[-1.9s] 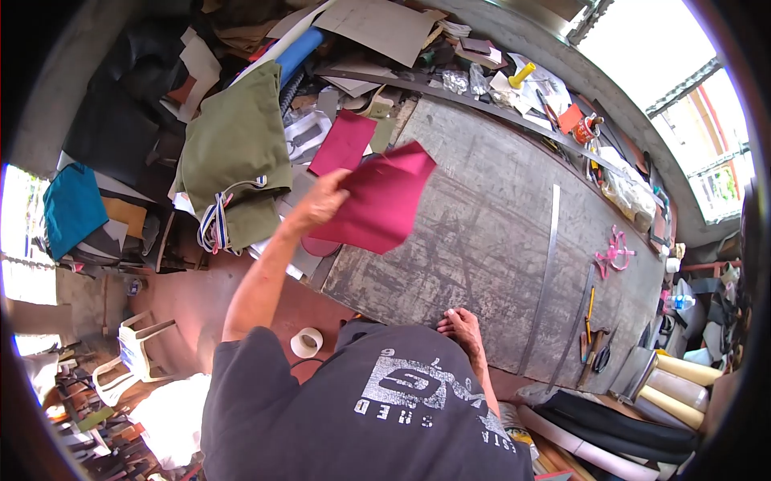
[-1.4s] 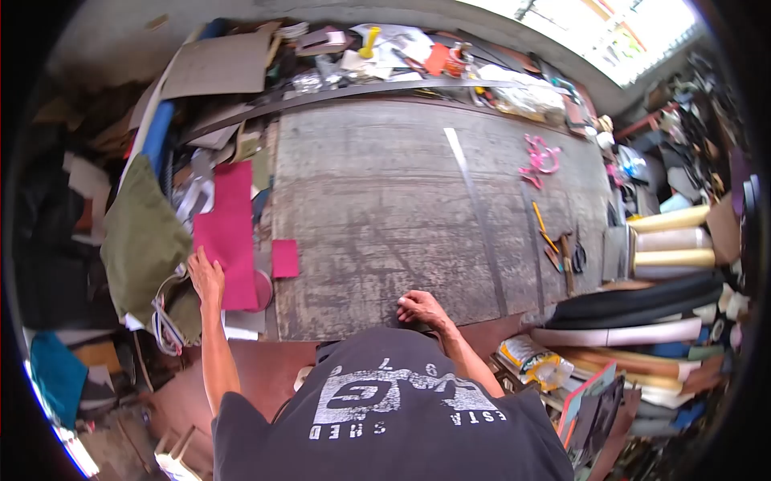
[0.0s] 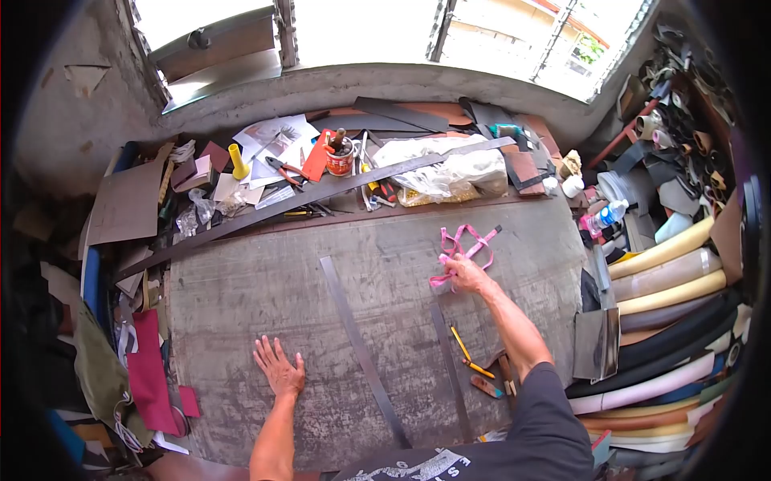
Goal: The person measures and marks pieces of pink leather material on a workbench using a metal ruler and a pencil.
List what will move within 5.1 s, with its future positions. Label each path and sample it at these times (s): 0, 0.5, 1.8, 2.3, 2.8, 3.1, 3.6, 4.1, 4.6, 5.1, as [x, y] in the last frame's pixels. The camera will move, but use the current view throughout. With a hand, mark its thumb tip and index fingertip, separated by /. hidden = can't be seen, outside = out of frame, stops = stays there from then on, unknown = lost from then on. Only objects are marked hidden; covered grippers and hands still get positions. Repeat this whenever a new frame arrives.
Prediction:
pink measuring tape: [464, 253] [432, 114] [410, 141] stops
short metal ruler: [452, 367] [452, 367] [444, 386] stops
wooden-handled hammer: [506, 372] [506, 372] [506, 372] [506, 372] [516, 371] [527, 371] [537, 377] [542, 383] stops
black scissors: [532, 360] [532, 360] [532, 360] [532, 360] [532, 360] [536, 355] [547, 355] stops
yellow pencil: [460, 343] [460, 343] [460, 343] [460, 343] [460, 343] [460, 343] [460, 343] [460, 343] [460, 343] [488, 357]
slim yellow utility cutter: [479, 369] [479, 369] [479, 369] [479, 369] [479, 369] [479, 369] [479, 369] [475, 367] [496, 373] [515, 378]
left hand: [295, 357]/[273, 339] [296, 356]/[275, 336] [295, 355]/[276, 340] [312, 389]/[297, 373] [314, 396]/[300, 379] stops
right hand: [452, 276]/[442, 266] [443, 107]/[439, 102] [476, 422]/[477, 414] [487, 411]/[486, 406] [519, 400]/[528, 389] [527, 397]/[549, 374] [541, 397]/[550, 378] [482, 380]/[487, 371] [501, 369]/[506, 360] [492, 371]/[496, 361]

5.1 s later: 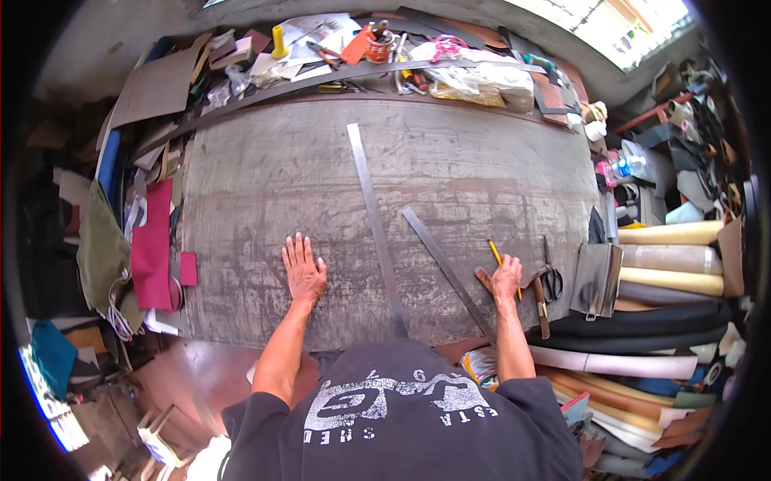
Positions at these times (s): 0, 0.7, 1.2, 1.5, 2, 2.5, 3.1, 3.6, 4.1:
short metal ruler: [449, 273] [449, 273] [449, 273] [449, 273] [441, 257] [443, 254] [398, 296] stops
long metal ruler: [378, 228] [387, 225] [402, 227] [325, 265] [326, 318] [328, 318] [387, 314] stops
right hand: [498, 266]/[503, 256] [406, 311]/[415, 288] [423, 316]/[430, 303] [398, 327]/[405, 314] [465, 312]/[474, 302] [469, 308]/[472, 308] [356, 298]/[351, 300] [384, 357]/[376, 357] unknown

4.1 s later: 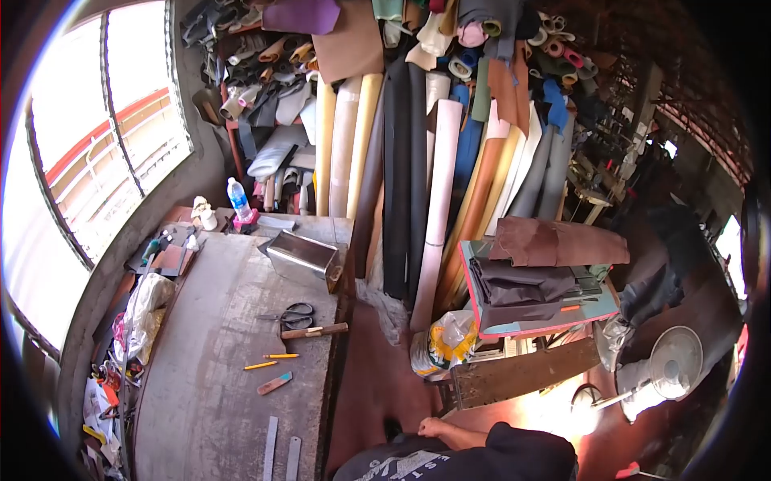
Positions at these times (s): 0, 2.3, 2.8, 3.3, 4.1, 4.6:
large roll of pink material: hidden hidden [432, 39] [418, 83] [274, 230] [332, 253]

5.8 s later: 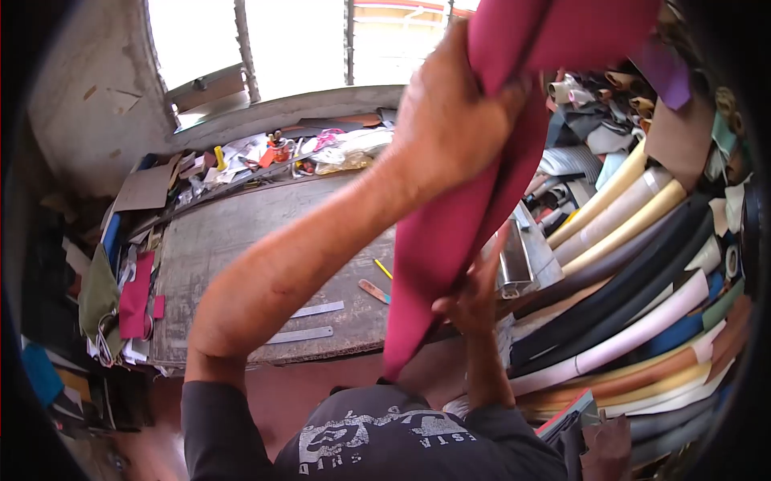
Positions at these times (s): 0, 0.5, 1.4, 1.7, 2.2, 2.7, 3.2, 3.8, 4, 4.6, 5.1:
large roll of pink material: [482, 180] [368, 181] [264, 190] [277, 207] [306, 228] [320, 239] [297, 238] [295, 232] [303, 230] [308, 233] [281, 225]

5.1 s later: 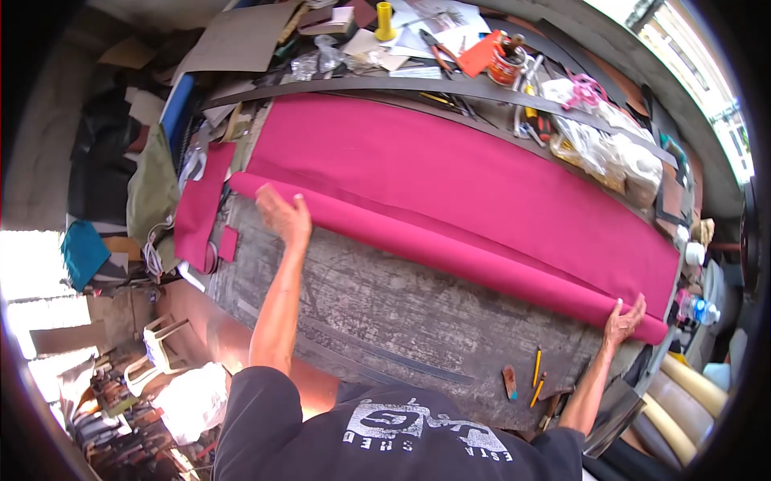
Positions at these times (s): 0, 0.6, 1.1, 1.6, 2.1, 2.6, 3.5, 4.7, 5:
large roll of pink material: [458, 207] [448, 223] [494, 248] [498, 252] [493, 248] [454, 220] [453, 212] [450, 199] [450, 199]
left hand: [303, 194]/[273, 184] [332, 263]/[324, 239] [351, 248]/[342, 244] [343, 270]/[330, 264] [345, 277]/[348, 263] [351, 260]/[344, 240] [349, 211]/[363, 187] [287, 343]/[287, 331] [299, 357]/[293, 341]
right hand: [620, 304]/[636, 299] [557, 349]/[580, 330] [562, 357]/[581, 333] [572, 370]/[576, 350] [578, 357]/[586, 340] [577, 329]/[578, 317] [570, 301]/[588, 265] [506, 405]/[514, 393] [502, 396]/[515, 388]

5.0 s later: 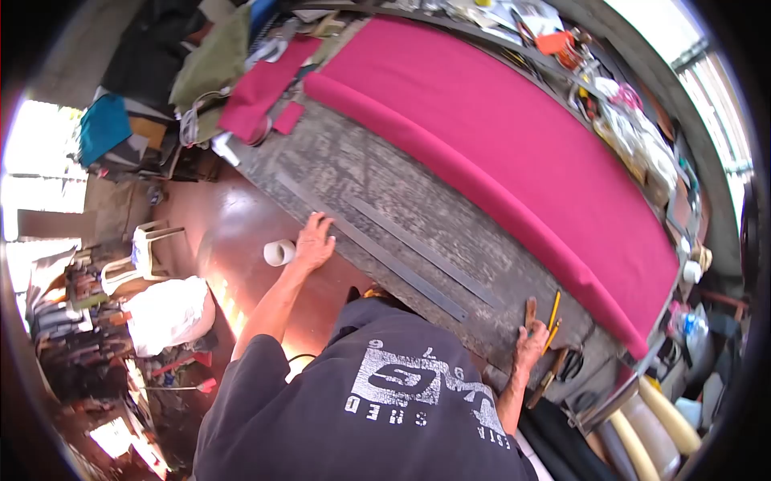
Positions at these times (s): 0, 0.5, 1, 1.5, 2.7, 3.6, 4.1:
pink rectangular cut panel: [253, 103] [253, 103] [260, 101] [260, 99] [378, 57] [380, 56] [373, 62]
flat knife with brown and teal grip: [530, 316] [533, 334] [474, 320] [469, 289] [413, 73] [413, 78] [404, 74]
left hand: [332, 239]/[331, 219] [260, 161]/[258, 157] [232, 108]/[224, 103] [229, 110]/[224, 103] [346, 46]/[345, 44] [363, 15]/[363, 15] [369, 21]/[369, 19]
right hand: [522, 330]/[536, 323] [520, 325]/[521, 329] [460, 290]/[457, 297] [445, 260]/[447, 268] [387, 54]/[395, 62] stops

